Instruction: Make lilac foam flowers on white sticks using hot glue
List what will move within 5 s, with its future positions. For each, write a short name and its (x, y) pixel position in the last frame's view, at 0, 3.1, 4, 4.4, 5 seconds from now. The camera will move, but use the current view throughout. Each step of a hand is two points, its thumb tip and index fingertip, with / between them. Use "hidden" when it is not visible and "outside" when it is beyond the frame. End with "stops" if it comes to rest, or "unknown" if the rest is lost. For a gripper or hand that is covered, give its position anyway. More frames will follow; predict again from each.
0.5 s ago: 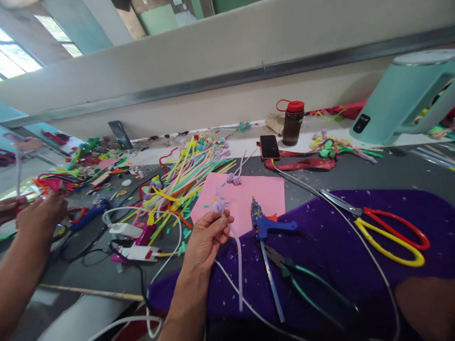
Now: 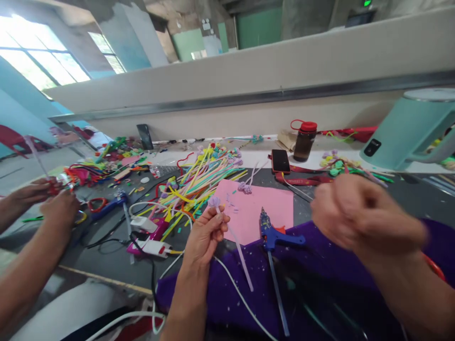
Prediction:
lilac flower on a long stem: (227, 225) (237, 244) (234, 238) stops
left hand: (224, 216)/(222, 210) (238, 248)/(241, 248) (233, 244)/(237, 245) stops
right hand: (344, 222)/(336, 224) (219, 220)/(220, 222) (212, 190)/(209, 190) unknown

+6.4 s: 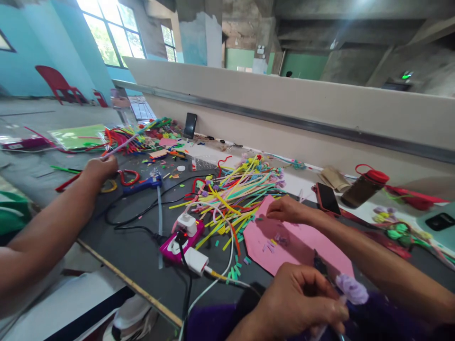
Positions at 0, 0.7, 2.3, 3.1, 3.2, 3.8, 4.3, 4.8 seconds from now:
lilac flower on a long stem: (344, 297) (344, 297) (343, 295) (344, 297) (344, 298) (337, 290) (342, 295) (342, 294)
left hand: (351, 312)/(342, 310) (350, 311)/(340, 310) (350, 312)/(339, 308) (352, 314)/(338, 310) (353, 316)/(339, 309) (345, 305)/(331, 300) (348, 308)/(336, 304) (347, 302)/(336, 301)
right hand: (270, 214)/(269, 218) (251, 213)/(245, 210) (260, 208)/(245, 204) (250, 203)/(245, 202) (245, 203)/(245, 201) (248, 202)/(248, 198) (278, 217)/(275, 220) (281, 208)/(279, 214)

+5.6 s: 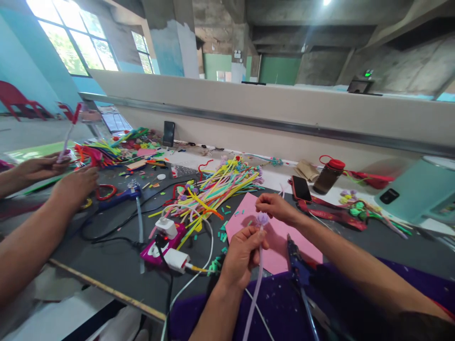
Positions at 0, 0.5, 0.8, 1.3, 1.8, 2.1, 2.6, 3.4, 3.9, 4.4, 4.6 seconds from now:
lilac flower on a long stem: (261, 242) (267, 247) (281, 241) (288, 237) (287, 239) (290, 240) (292, 241) (292, 241) (294, 241) (290, 241) (290, 242)
left hand: (264, 231)/(263, 240) (271, 232)/(270, 243) (286, 227)/(283, 238) (294, 224)/(291, 232) (291, 225)/(288, 231) (296, 229)/(292, 236) (297, 228)/(294, 242) (296, 229)/(290, 237) (299, 231)/(294, 238) (295, 227)/(291, 239) (293, 226)/(291, 238)
right hand: (258, 206)/(254, 208) (295, 232)/(292, 229) (305, 232)/(300, 227) (308, 222)/(304, 219) (301, 229)/(298, 228) (300, 231)/(298, 233) (298, 232)/(299, 236) (303, 231)/(303, 234) (304, 231)/(301, 235) (306, 219)/(299, 225) (305, 222)/(297, 225)

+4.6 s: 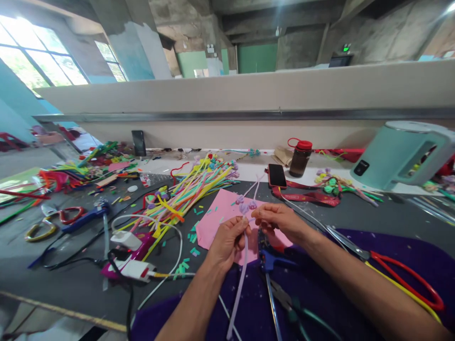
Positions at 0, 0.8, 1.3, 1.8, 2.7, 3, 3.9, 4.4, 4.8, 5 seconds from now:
lilac flower on a long stem: (246, 235) (242, 233) stops
blue hot glue gun: (268, 257) (268, 257) (294, 222) (279, 232) (277, 228) (276, 228) (274, 231) stops
left hand: (249, 218)/(248, 230) (246, 216)/(247, 229) (237, 214)/(237, 223) (242, 217)/(240, 223) stops
right hand: (259, 212)/(254, 216) (284, 265)/(279, 247) (299, 235)/(286, 230) (286, 251)/(280, 265) (283, 241)/(271, 247) (282, 242)/(271, 248) (279, 244)/(276, 255) (281, 243)/(274, 253) (280, 245)/(277, 258) (279, 244)/(279, 258)

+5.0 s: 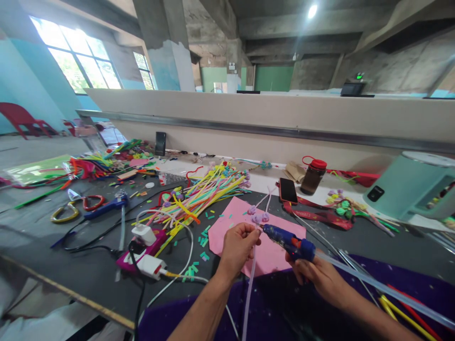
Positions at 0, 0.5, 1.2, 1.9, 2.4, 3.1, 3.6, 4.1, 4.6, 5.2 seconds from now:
lilac flower on a long stem: (255, 243) (254, 243) (254, 243) (248, 240) (263, 250) (272, 260) (270, 264) (270, 265) stops
blue hot glue gun: (291, 244) (297, 243) (293, 243) (288, 247) (282, 256) stops
left hand: (260, 229)/(258, 235) (260, 230)/(258, 236) (260, 230)/(258, 235) (253, 224)/(251, 233) (269, 237)/(267, 250) (281, 246)/(277, 260) (281, 257)/(278, 265) (280, 259)/(278, 267) (281, 260)/(278, 269) (283, 261)/(279, 270)
right hand: (296, 259)/(292, 275) (301, 258)/(289, 266) (298, 259)/(288, 269) (295, 264)/(294, 255) (290, 252)/(286, 249) (289, 251)/(288, 254) (295, 251)/(291, 254) (293, 254)/(289, 258) stops

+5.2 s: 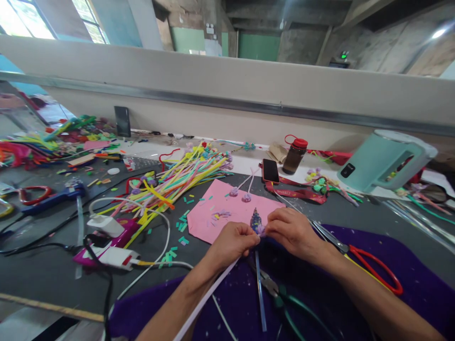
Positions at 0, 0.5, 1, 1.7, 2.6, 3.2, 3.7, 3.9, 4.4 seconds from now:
lilac flower on a long stem: (247, 247) (247, 245) (245, 236) (251, 234) (251, 235) (245, 234) (240, 229) (246, 230) (247, 232)
left hand: (261, 239)/(257, 248) (260, 239)/(255, 246) (255, 223)/(251, 229) (262, 228)/(256, 234) (262, 229)/(256, 236) (256, 222)/(252, 229) (246, 217)/(244, 223) (249, 219)/(250, 223) (250, 220)/(253, 222)
right hand: (270, 232)/(267, 235) (272, 228)/(267, 231) (274, 220)/(273, 222) (266, 225)/(268, 226) (267, 224)/(269, 230) (267, 222)/(267, 230) (262, 233)/(264, 241) (259, 242)/(262, 245) (261, 244)/(271, 246)

